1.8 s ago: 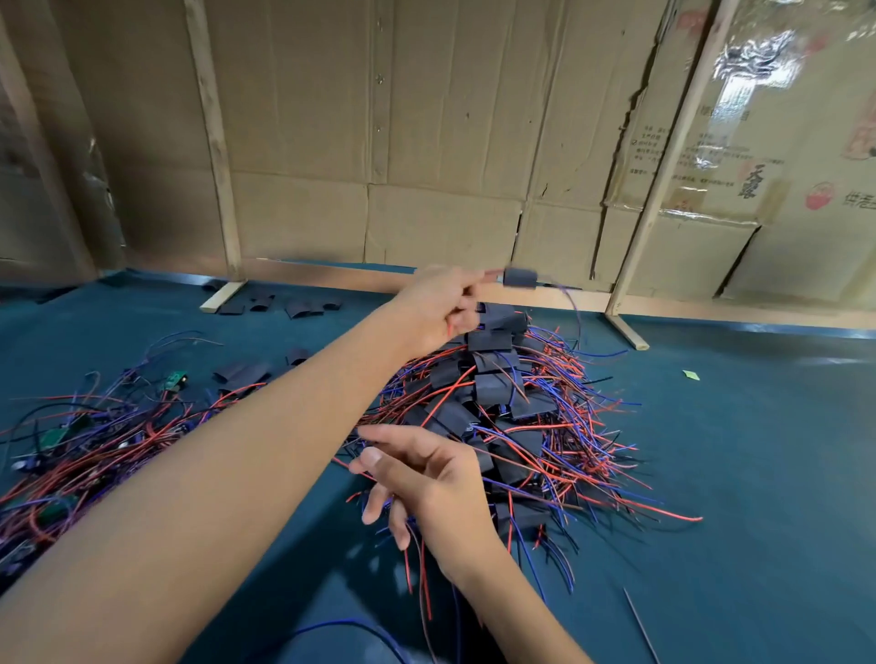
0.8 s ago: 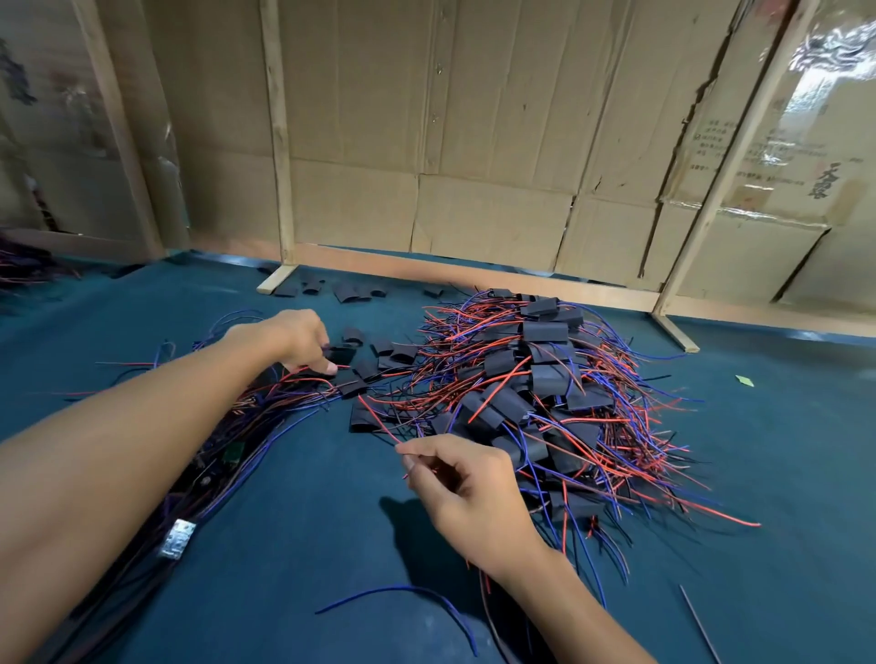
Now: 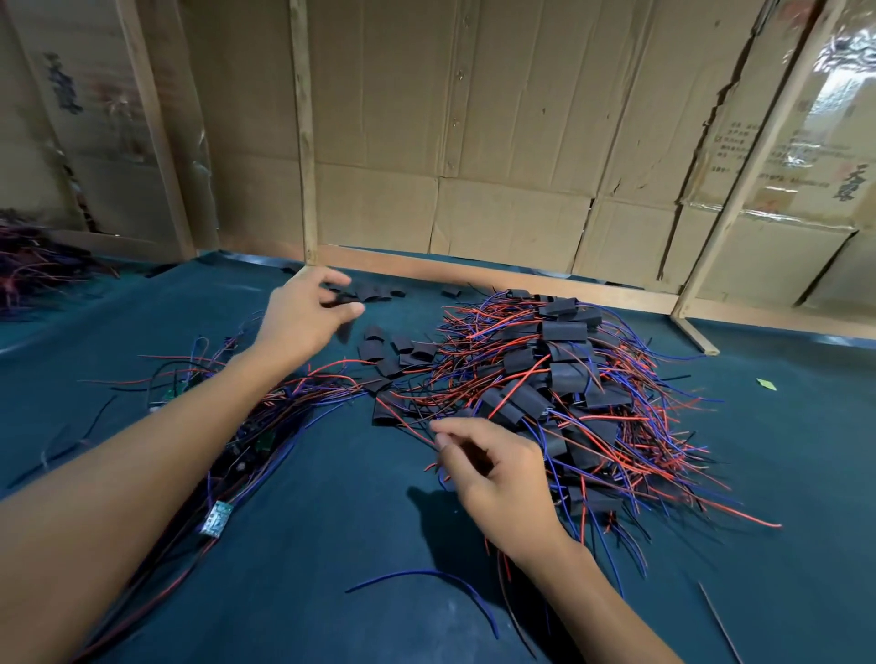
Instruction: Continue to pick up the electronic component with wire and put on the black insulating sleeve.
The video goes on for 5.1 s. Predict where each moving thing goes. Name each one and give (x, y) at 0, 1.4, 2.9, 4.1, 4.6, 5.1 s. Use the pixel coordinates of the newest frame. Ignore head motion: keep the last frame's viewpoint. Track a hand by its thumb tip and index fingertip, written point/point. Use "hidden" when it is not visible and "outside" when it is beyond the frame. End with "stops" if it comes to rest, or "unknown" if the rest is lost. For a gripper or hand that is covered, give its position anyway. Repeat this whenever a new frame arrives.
black insulating sleeve: hidden (473, 423) (540, 384) (496, 388) (493, 426) (530, 424)
small green circuit board with wires: hidden hidden (440, 408) (448, 467) stops
left hand: (360, 311)/(347, 292) (300, 399)/(293, 392) (457, 402)/(446, 392) (467, 394)/(462, 393) (474, 416)/(470, 422) (380, 337)/(381, 345)
right hand: (444, 441)/(432, 427) (465, 430)/(484, 434) (537, 382)/(529, 381) (497, 393)/(503, 372) (473, 436)/(476, 399) (483, 416)/(520, 428)

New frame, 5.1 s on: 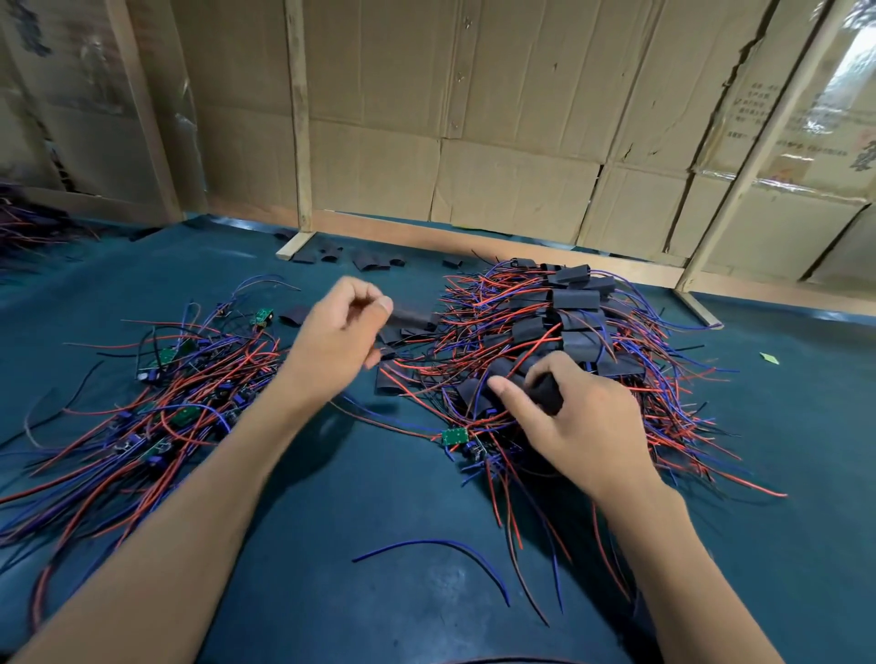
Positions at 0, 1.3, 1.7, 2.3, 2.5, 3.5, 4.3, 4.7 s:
black insulating sleeve: (545, 392) (570, 378) (535, 416) (522, 411) (529, 416) (526, 417) (498, 380) (484, 355)
small green circuit board with wires: (453, 437) (471, 446) stops
left hand: (385, 301)/(386, 309) (427, 367)/(425, 362) (445, 387)/(451, 401) (490, 412)/(489, 402) (490, 406)/(490, 400) (498, 402)/(504, 403) (486, 380)/(495, 351) (466, 352)/(475, 329)
right hand: (495, 383)/(533, 396) (523, 382)/(539, 345) (483, 432)/(488, 398) (488, 413)/(486, 409) (489, 411)/(484, 414) (500, 418)/(532, 430) (494, 405)/(500, 341) (515, 366)/(505, 349)

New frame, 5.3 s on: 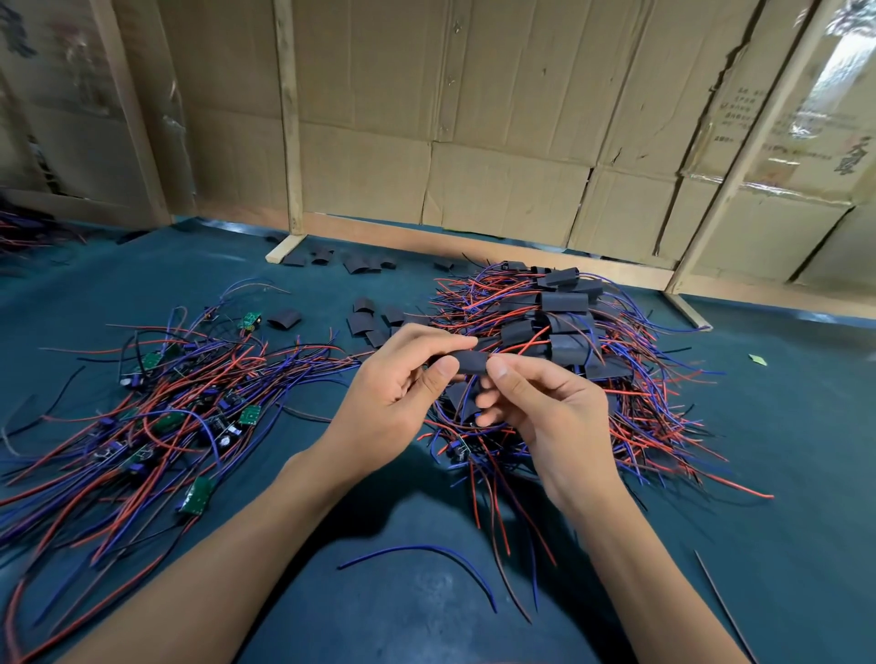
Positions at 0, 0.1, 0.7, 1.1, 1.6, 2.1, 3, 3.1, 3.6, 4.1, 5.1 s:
black insulating sleeve: (469, 361) (470, 362) (458, 377) (457, 357) (483, 386) (481, 388) (549, 231) (582, 236) (567, 305) stops
small green circuit board with wires: (454, 449) (455, 450) (455, 448) (457, 447) (450, 418) (458, 415) (546, 232) (579, 236) (567, 305) stops
left hand: (448, 360)/(467, 340) (450, 362)/(470, 341) (460, 393)/(464, 353) (454, 375)/(465, 349) (469, 385)/(500, 398) (468, 387)/(501, 408) (529, 254)/(531, 262) (568, 254)/(571, 244) (425, 293)/(427, 249) (334, 369)/(322, 359) (491, 156)/(488, 155)
right hand: (495, 367)/(484, 364) (498, 370)/(486, 366) (545, 351)/(542, 353) (515, 359)/(534, 326) (510, 360)/(481, 364) (517, 354)/(501, 372) (468, 383)/(463, 377) (453, 400)/(446, 390) (442, 422)/(429, 408) (442, 427)/(429, 420) (463, 387)/(454, 349)

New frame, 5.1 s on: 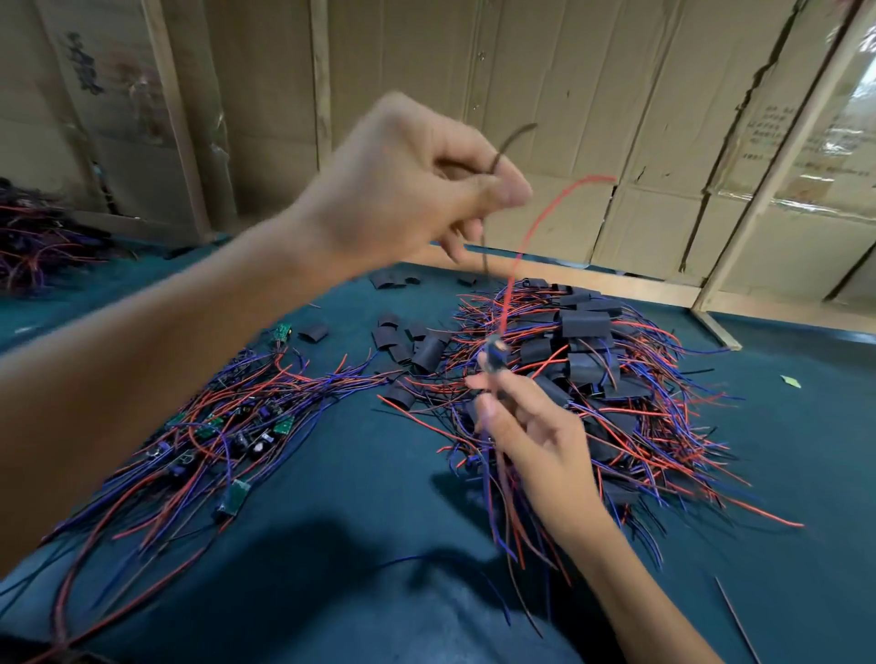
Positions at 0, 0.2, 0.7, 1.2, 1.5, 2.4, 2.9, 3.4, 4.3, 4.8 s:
small green circuit board with wires: (495, 356) (552, 421) (543, 411) (546, 423) (537, 436) (526, 418) (517, 417) (520, 421) (496, 380) (497, 378)
black insulating sleeve: hidden hidden hidden hidden hidden (430, 339) (449, 347) (471, 368) (471, 356) (482, 364)
left hand: (509, 192)/(506, 190) (537, 281)/(536, 284) (427, 333)/(411, 346) (406, 396)/(409, 362) (381, 336)/(390, 325) (411, 318)/(438, 326) (435, 327)/(454, 338) (482, 370)/(476, 342) (478, 351)/(499, 333) (493, 361)/(510, 348)
right hand: (481, 404)/(473, 366) (535, 391)/(475, 380) (530, 377)/(498, 368) (542, 376)/(506, 365) (525, 374)/(501, 382) (528, 383)/(509, 384) (513, 396)/(502, 388) (527, 424)/(530, 393) (496, 406)/(501, 378) (505, 398)/(503, 381)

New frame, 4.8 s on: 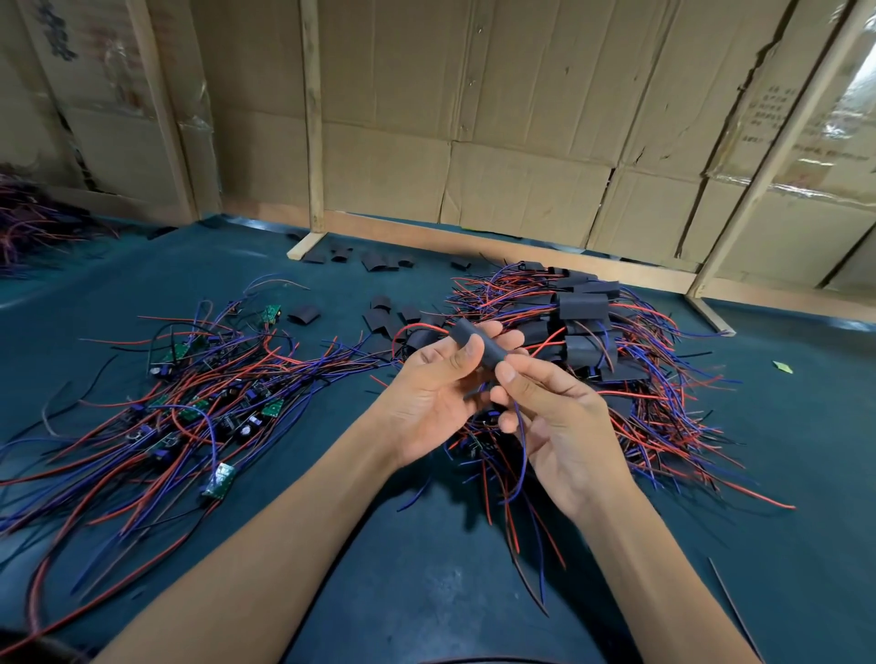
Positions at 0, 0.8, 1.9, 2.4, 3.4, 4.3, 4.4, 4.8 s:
small green circuit board with wires: (493, 359) (590, 221) (580, 307) stops
black insulating sleeve: (478, 344) (590, 221) (580, 307) stops
black insulating sleeve: hidden hidden hidden (467, 386) (458, 405) (475, 403) (481, 396) (540, 374)
small green circuit board with wires: hidden hidden hidden hidden (264, 403) (480, 359) (481, 358) (480, 401)
left hand: (489, 341)/(507, 328) (597, 242)/(589, 231) (426, 340)/(408, 328) (460, 399)/(458, 394) (352, 325)/(338, 335) (519, 224)/(524, 222) (512, 241)/(519, 233) (491, 354)/(510, 377)
right hand: (501, 379)/(499, 362) (459, 395)/(460, 384) (454, 408)/(454, 410) (468, 386)/(458, 380) (450, 410)/(456, 401) (475, 403)/(455, 391) (482, 399)/(459, 390) (554, 366)/(502, 361)

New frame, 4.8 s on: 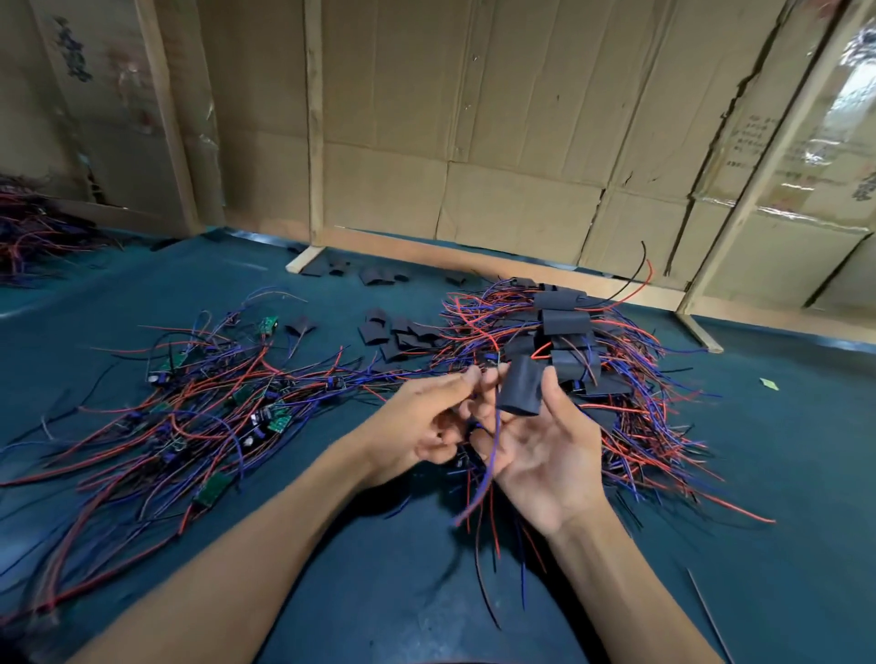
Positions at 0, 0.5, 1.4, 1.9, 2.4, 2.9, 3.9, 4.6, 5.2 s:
black insulating sleeve: (521, 386) (506, 398) (510, 386) (517, 366) (502, 372) (543, 368) (560, 343) (530, 370) (516, 373)
small green circuit board with wires: (465, 411) (432, 343) (372, 344) (333, 380) (330, 383) (334, 381) (460, 347) (491, 371) (485, 367)
left hand: (477, 366)/(496, 389) (431, 337)/(454, 342) (453, 355)/(464, 358) (454, 348)/(443, 336) (474, 361)/(465, 355) (433, 331)/(482, 373) (454, 347)/(457, 329) (487, 387)/(482, 354) (480, 372)/(477, 358)
right hand: (534, 378)/(487, 373) (510, 382)/(471, 389) (521, 372)/(480, 372) (510, 384)/(521, 361) (496, 388)/(510, 382) (535, 372)/(556, 380) (543, 369)/(562, 357) (518, 364)/(521, 367) (507, 370)/(512, 354)

